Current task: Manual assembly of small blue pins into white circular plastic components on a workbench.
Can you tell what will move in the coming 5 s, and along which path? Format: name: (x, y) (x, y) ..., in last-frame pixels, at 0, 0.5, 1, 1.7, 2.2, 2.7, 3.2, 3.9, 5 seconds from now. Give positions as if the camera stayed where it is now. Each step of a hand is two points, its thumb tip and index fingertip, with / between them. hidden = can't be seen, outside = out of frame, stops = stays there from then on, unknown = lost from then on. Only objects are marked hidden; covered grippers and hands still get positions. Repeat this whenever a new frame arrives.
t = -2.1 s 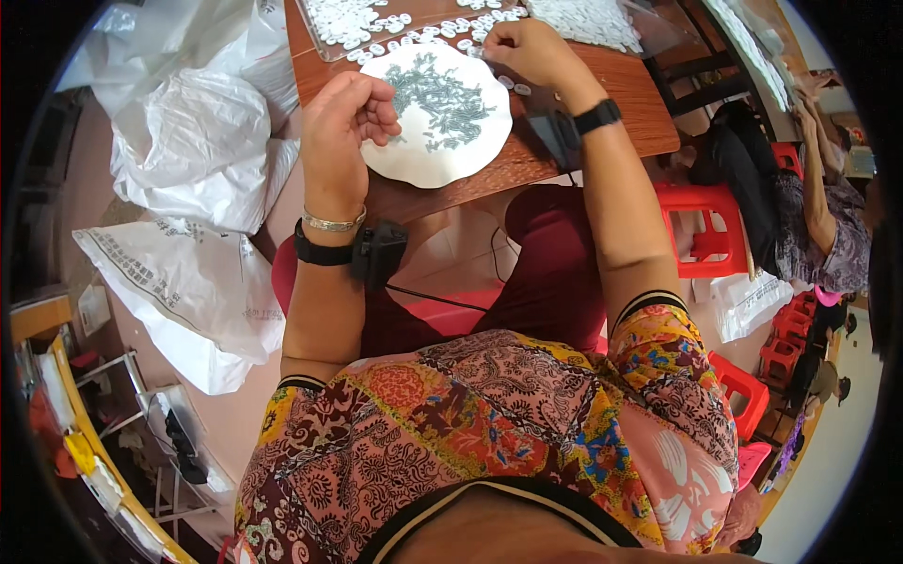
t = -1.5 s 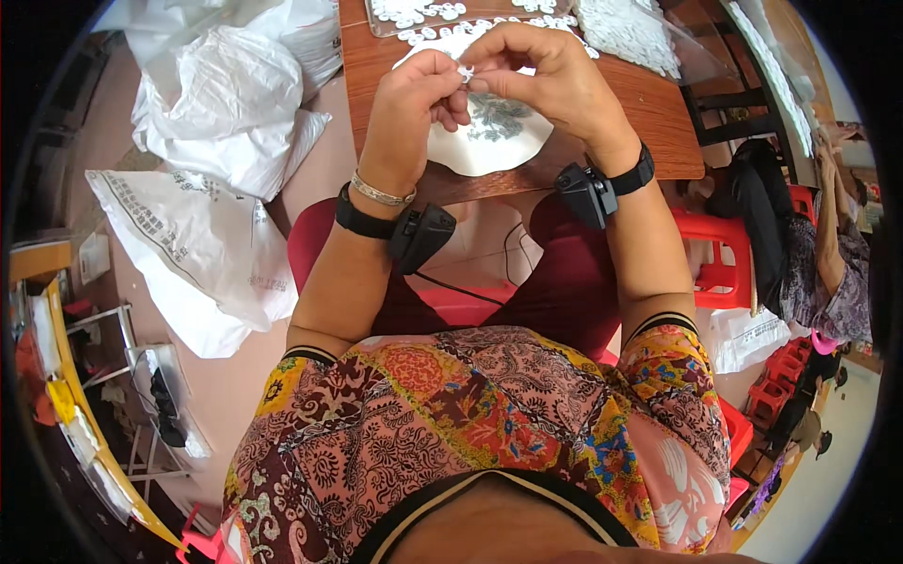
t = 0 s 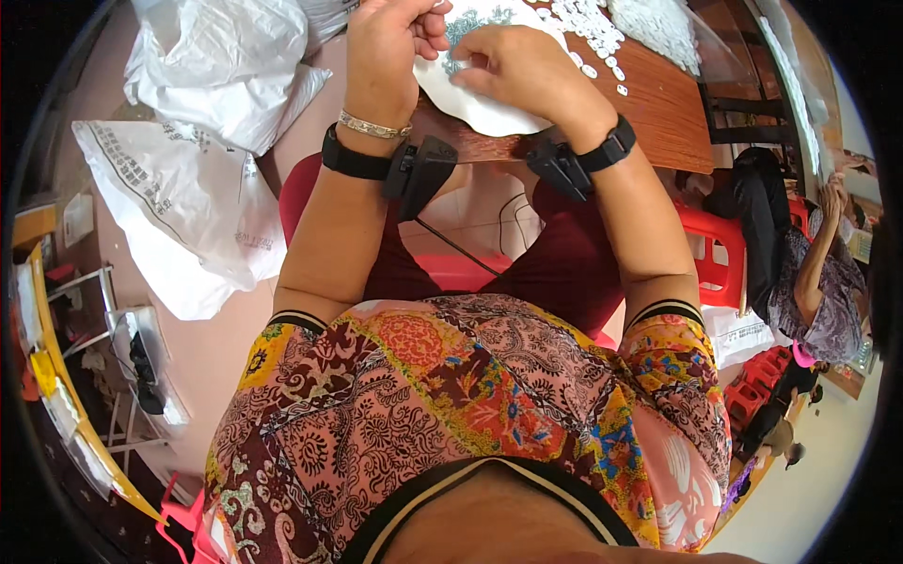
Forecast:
white oval plastic base: hidden (442, 4) (477, 20) (490, 25) (504, 31) (484, 23) (489, 26) (489, 28) (479, 30)
small blue pin: hidden hidden (486, 27) (503, 14) (501, 20) (499, 26) (499, 29) (500, 22) (485, 27)
left hand: outside/(435, 8) outside/(441, 8) (466, 13)/(480, 29) (482, 22)/(498, 42) (501, 38)/(504, 39) (482, 28)/(496, 40) (483, 25)/(500, 43) (491, 33)/(486, 51) (480, 38)/(476, 56)
right hand: (469, 68)/(467, 59) (496, 61)/(498, 54) (492, 30)/(486, 30) (510, 14)/(504, 7) (502, 1)/(504, 8) (509, 25)/(491, 18) (506, 32)/(499, 28) (508, 17)/(508, 29) (499, 26)/(497, 31)

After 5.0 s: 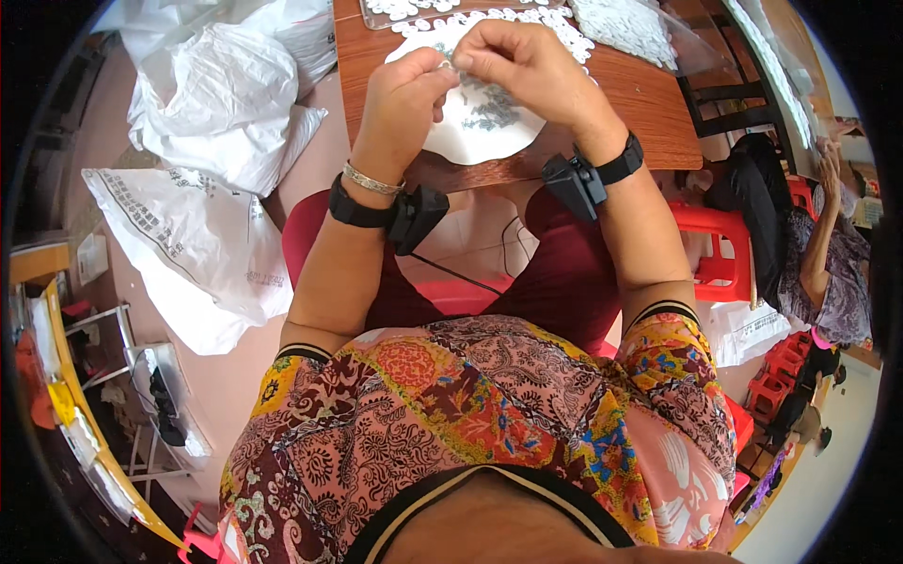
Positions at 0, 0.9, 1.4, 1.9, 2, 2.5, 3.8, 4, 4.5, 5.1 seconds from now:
white oval plastic cover: hidden hidden (479, 40) (463, 49) (461, 43) (464, 43) (463, 49) (455, 55) stops
left hand: (447, 73)/(447, 91) (432, 60)/(441, 75) (455, 64)/(474, 76) (429, 55)/(452, 65) (436, 58)/(457, 69) (448, 67)/(459, 81) (452, 73)/(455, 87) (450, 70)/(458, 84) (445, 66)/(462, 86) (442, 60)/(461, 76)
right hand: (463, 60)/(463, 65) (547, 73)/(548, 69) (486, 38)/(474, 24) (473, 55)/(467, 45) (476, 48)/(468, 37) (478, 47)/(466, 34) (475, 55)/(464, 43) (471, 61)/(460, 50) (466, 75)/(459, 48) (455, 78)/(449, 46)

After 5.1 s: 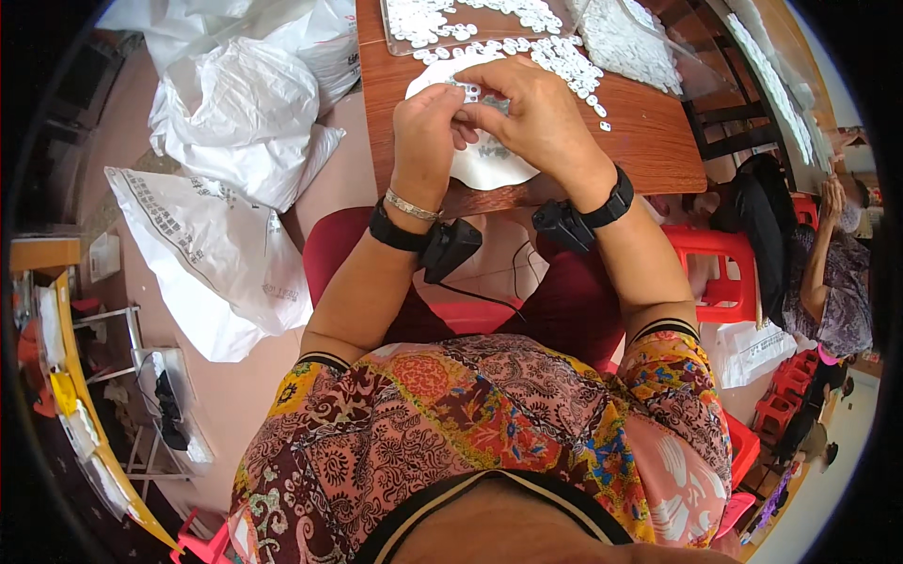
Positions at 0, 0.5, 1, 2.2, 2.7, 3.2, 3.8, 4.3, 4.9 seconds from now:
white oval plastic base: (467, 96) (467, 98) (505, 56) hidden hidden hidden hidden hidden hidden
white oval plastic cover: (470, 92) (469, 95) (505, 54) hidden hidden hidden hidden hidden hidden
white oval plastic base: hidden hidden hidden hidden (478, 102) (465, 91) (437, 81) stops
left hand: (458, 90)/(475, 105) (453, 89)/(474, 107) (446, 87)/(468, 105) (427, 78)/(453, 93) (459, 91)/(488, 115) (457, 91)/(468, 106) (431, 83)/(441, 98) stops
right hand: (470, 108)/(464, 77) (467, 106)/(460, 86) (510, 66)/(511, 44) (578, 78)/(580, 76) (491, 99)/(487, 91) (480, 95)/(480, 82) (488, 124)/(484, 120) (493, 103)/(491, 96) (499, 106)/(492, 100)

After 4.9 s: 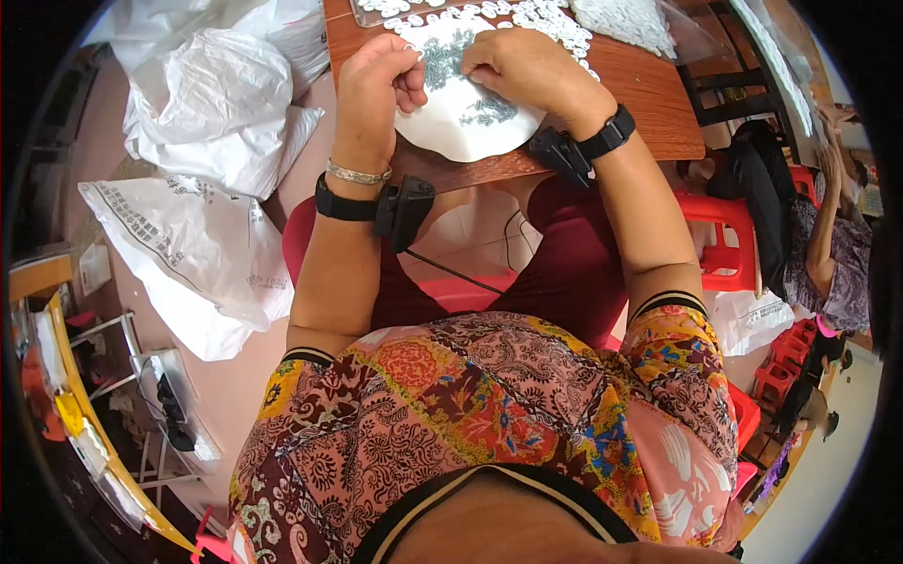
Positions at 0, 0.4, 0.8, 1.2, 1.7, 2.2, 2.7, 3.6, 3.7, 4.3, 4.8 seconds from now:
white oval plastic base: (415, 49) (407, 46) (414, 46) (434, 52) (450, 58) (450, 63) (448, 62) (458, 66) stops
small blue pin: hidden hidden hidden hidden (455, 47) (452, 54) (452, 53) (466, 59) stops
left hand: (408, 51)/(417, 71) (403, 51)/(413, 65) (407, 49)/(415, 68) (429, 56)/(437, 70) (449, 61)/(452, 77) (446, 66)/(452, 82) (444, 66)/(450, 79) (454, 72)/(452, 83) stops
right hand: (479, 71)/(472, 65) (488, 75)/(483, 73) (471, 96)/(475, 91) (481, 40)/(472, 37) (462, 37)/(460, 46) (454, 49)/(459, 62) (458, 48)/(459, 62) (470, 54)/(481, 67) (466, 58)/(478, 70) stops

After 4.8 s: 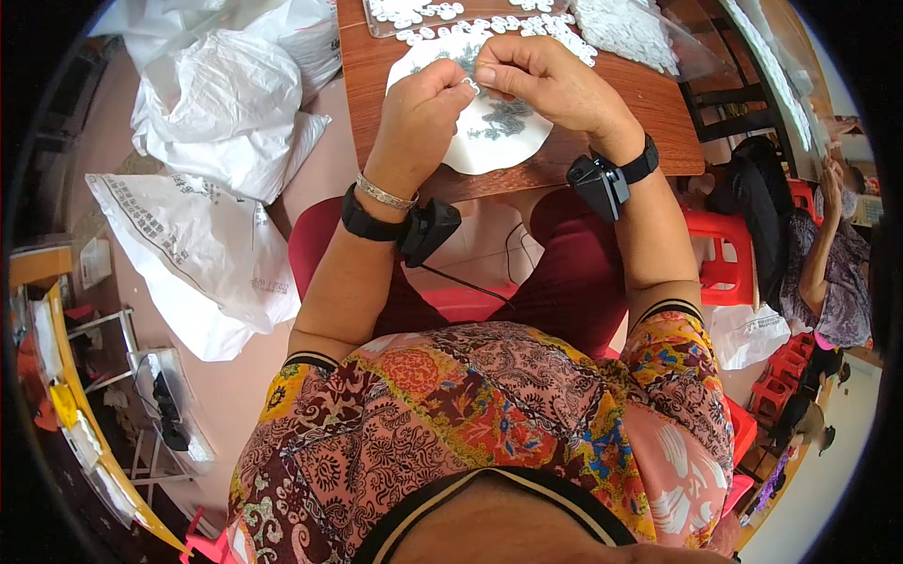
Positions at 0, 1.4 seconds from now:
white oval plastic base: (470, 85) (442, 69)
left hand: (469, 88)/(466, 99) (433, 66)/(444, 84)
right hand: (478, 77)/(487, 87) (572, 76)/(572, 66)

